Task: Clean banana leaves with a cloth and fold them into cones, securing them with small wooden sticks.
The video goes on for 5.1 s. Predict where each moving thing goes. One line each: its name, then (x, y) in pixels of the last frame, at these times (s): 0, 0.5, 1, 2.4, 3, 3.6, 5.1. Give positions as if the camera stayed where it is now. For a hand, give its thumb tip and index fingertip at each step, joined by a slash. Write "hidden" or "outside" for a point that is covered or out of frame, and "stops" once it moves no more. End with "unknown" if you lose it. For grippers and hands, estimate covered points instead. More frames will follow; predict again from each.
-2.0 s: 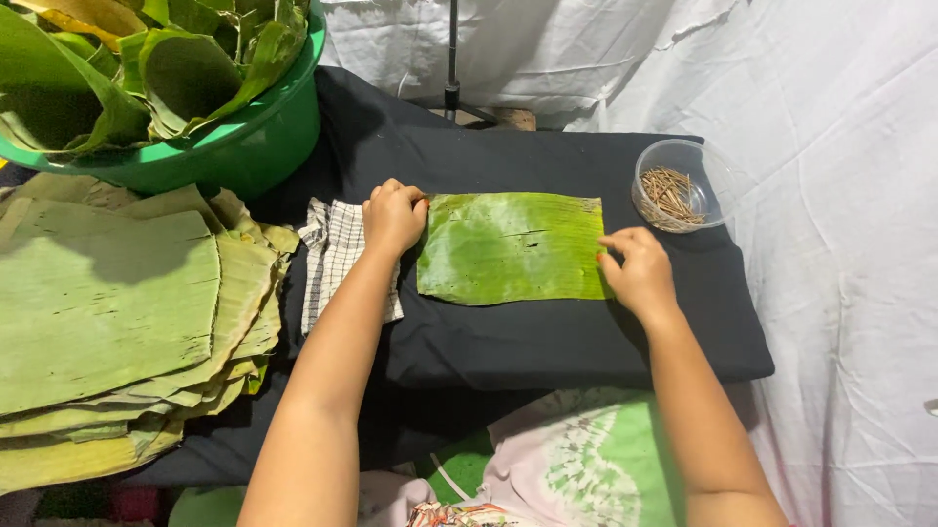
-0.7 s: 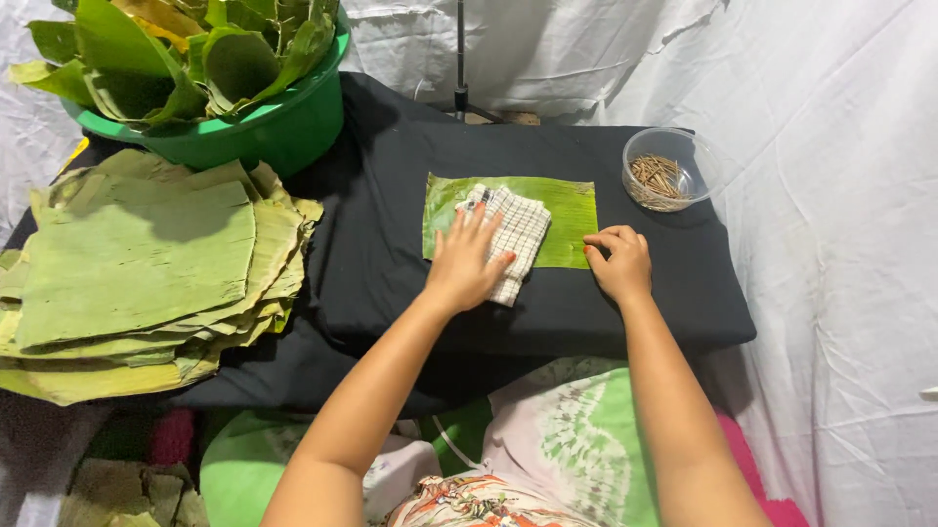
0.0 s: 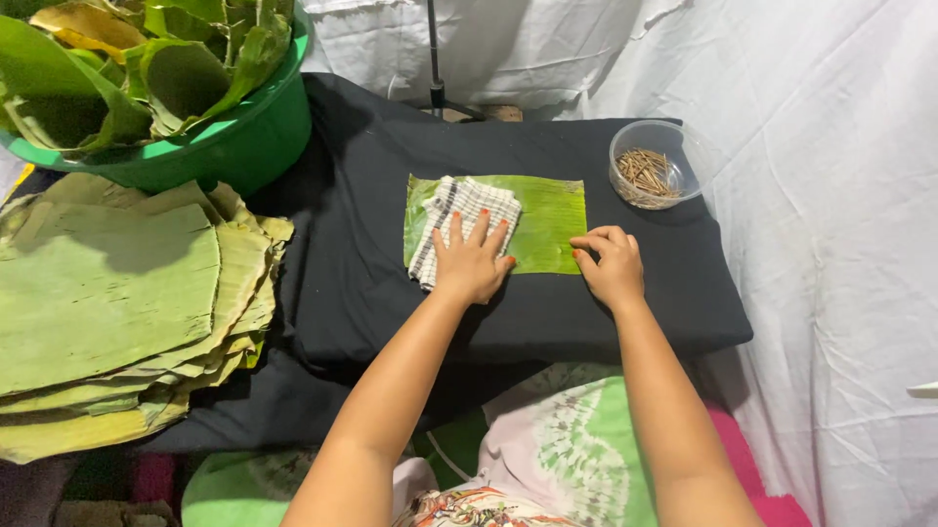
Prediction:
white checkered cloth: (463, 227) (404, 221) (474, 226) (458, 234) (411, 221) (342, 169) (381, 167)
left hand: (510, 258)/(503, 227) (420, 231)/(426, 221) (510, 230)/(517, 233) (501, 265)/(500, 242) (440, 238)/(438, 217) (328, 177)/(339, 176) (376, 181)/(371, 166)

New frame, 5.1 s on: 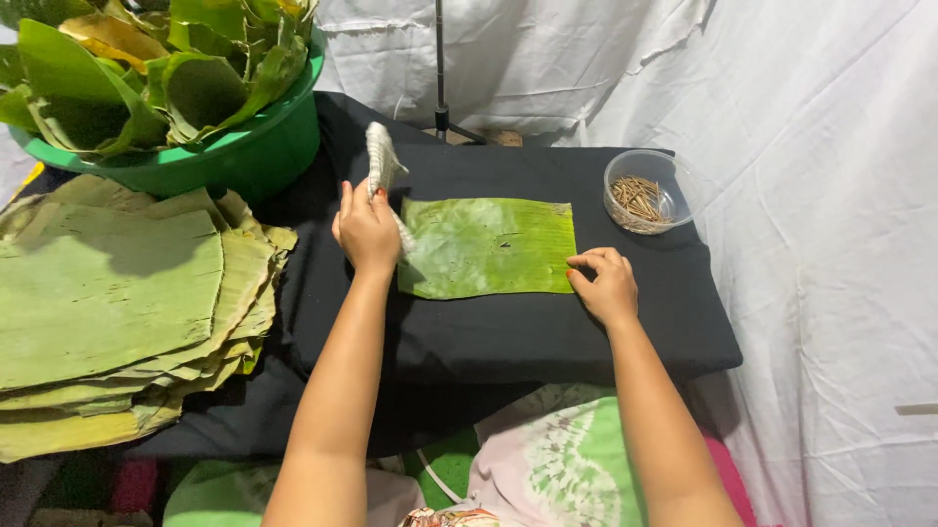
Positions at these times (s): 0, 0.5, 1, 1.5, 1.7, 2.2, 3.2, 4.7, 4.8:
white checkered cloth: (384, 181) (469, 246) (463, 245) (435, 237) (431, 236) (434, 227) (475, 257) (542, 239) (538, 223)
left hand: (379, 194)/(375, 180) (502, 277)/(498, 244) (497, 270)/(499, 246) (469, 259)/(469, 236) (457, 255)/(459, 235) (445, 228)/(447, 215) (418, 258)/(414, 238) stops
right hand: (571, 276)/(569, 264) (572, 275)/(570, 263) (574, 275)/(569, 263) (575, 274)/(571, 263) (576, 274)/(572, 262) (573, 273)/(569, 262) (478, 275)/(497, 240) (565, 235)/(564, 222) (556, 220)/(558, 207)

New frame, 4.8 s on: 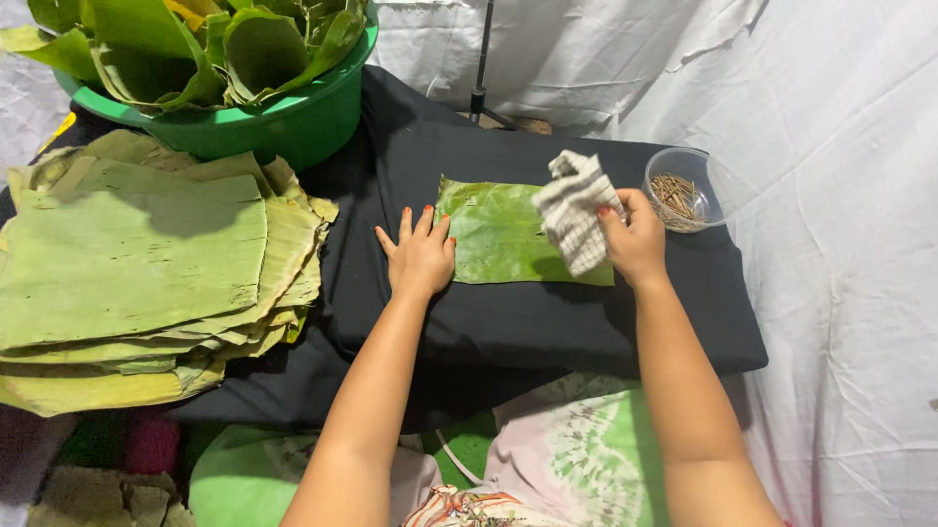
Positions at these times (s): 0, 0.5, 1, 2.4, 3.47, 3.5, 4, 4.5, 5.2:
white checkered cloth: (577, 214) (538, 228) (542, 219) (517, 206) (494, 213) (493, 212) (541, 190) (588, 201) (498, 230)
right hand: (597, 212)/(600, 199) (535, 243)/(534, 218) (520, 247)/(521, 221) (503, 225)/(502, 206) (495, 231)/(494, 215) (487, 234)/(486, 217) (530, 209)/(531, 194) (580, 216)/(583, 204) (491, 258)/(489, 231)

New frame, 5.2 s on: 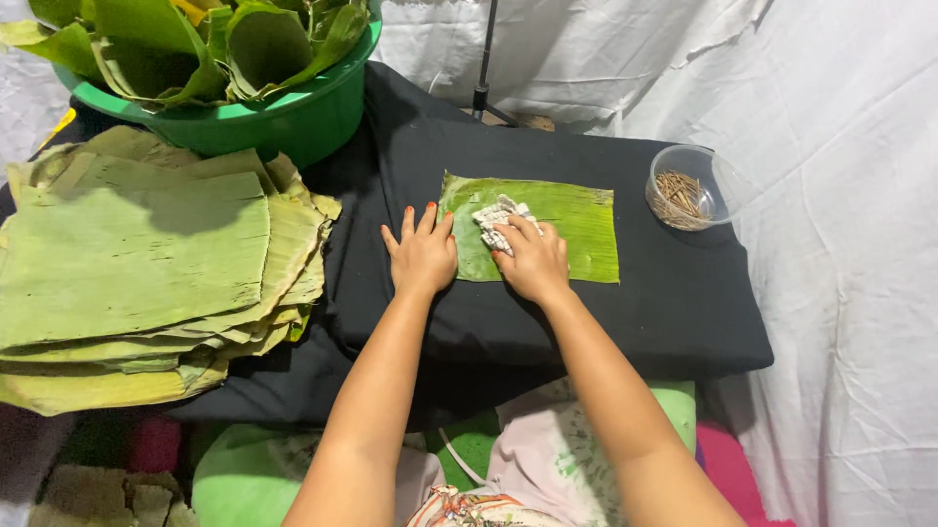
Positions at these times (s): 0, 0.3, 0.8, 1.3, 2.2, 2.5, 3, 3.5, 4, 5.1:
rectangular green banana leaf: (529, 230) (529, 230) (529, 230) (529, 230) (529, 230) (529, 230) (529, 224) (528, 219) (529, 218) (558, 250)
white checkered cloth: (504, 227) (537, 226) (594, 229) (694, 259) (697, 280) stops
left hand: (448, 238)/(449, 217) (448, 237)/(449, 217) (448, 235)/(448, 215) (448, 236)/(449, 217) (465, 256)/(454, 247) (478, 267)/(455, 245) (479, 267)/(467, 250) (459, 244)/(459, 243) (467, 260)/(469, 243) (445, 203)/(460, 192)
right hand: (497, 255)/(495, 228) (526, 254)/(527, 228) (581, 256)/(583, 232) (680, 274)/(690, 259) (610, 266)/(612, 248) (603, 266)/(605, 245) (591, 278)/(599, 255) (590, 282)/(597, 258) (610, 265)/(605, 254) (677, 221)/(678, 212)

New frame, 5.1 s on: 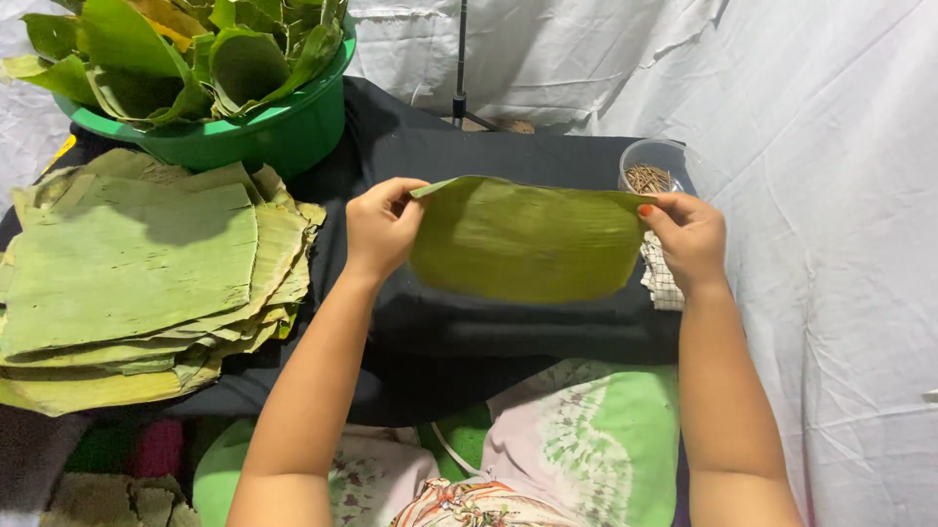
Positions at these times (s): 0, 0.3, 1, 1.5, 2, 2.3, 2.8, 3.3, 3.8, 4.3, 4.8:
left hand: (418, 203)/(431, 191) (426, 202)/(433, 193) (438, 220)/(428, 190) (441, 234)/(438, 203) (439, 229)/(468, 212) (454, 232)/(478, 223) (461, 244)/(472, 205) (456, 249)/(439, 218) (530, 247)/(456, 217) (477, 255)/(468, 194) (497, 242)/(499, 198)
right hand: (642, 208)/(642, 200) (605, 205)/(605, 201) (595, 217)/(591, 205) (588, 220)/(590, 201) (565, 183)/(545, 187) (533, 192)/(500, 206) (517, 225)/(504, 214) (531, 207)/(526, 173) (547, 197)/(515, 187) (572, 186)/(522, 187) (572, 185)/(524, 184)

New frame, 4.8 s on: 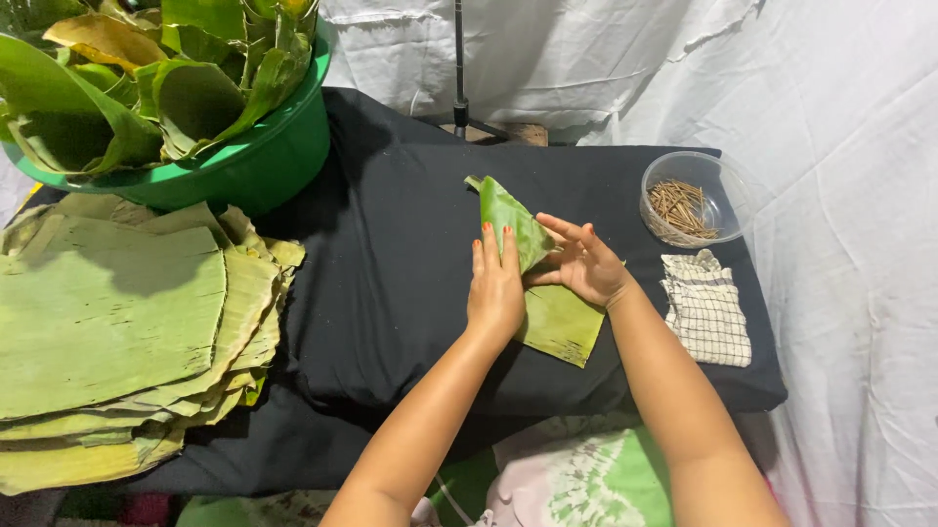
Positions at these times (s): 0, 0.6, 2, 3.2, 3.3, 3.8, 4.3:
rectangular green banana leaf: (538, 269) (536, 262) (525, 251) (503, 245) (503, 244) (511, 240) (533, 255)
left hand: (503, 278)/(505, 230) (545, 354)/(562, 334) (463, 277)/(468, 270) (445, 260)/(446, 272) (446, 262)/(446, 272) (513, 284)/(485, 235) (508, 302)/(507, 252)
right hand: (589, 218)/(535, 212) (583, 214)/(539, 227) (544, 259)/(541, 244) (544, 251)/(544, 248) (543, 252)/(543, 248) (542, 246)/(544, 246) (565, 250)/(561, 260)

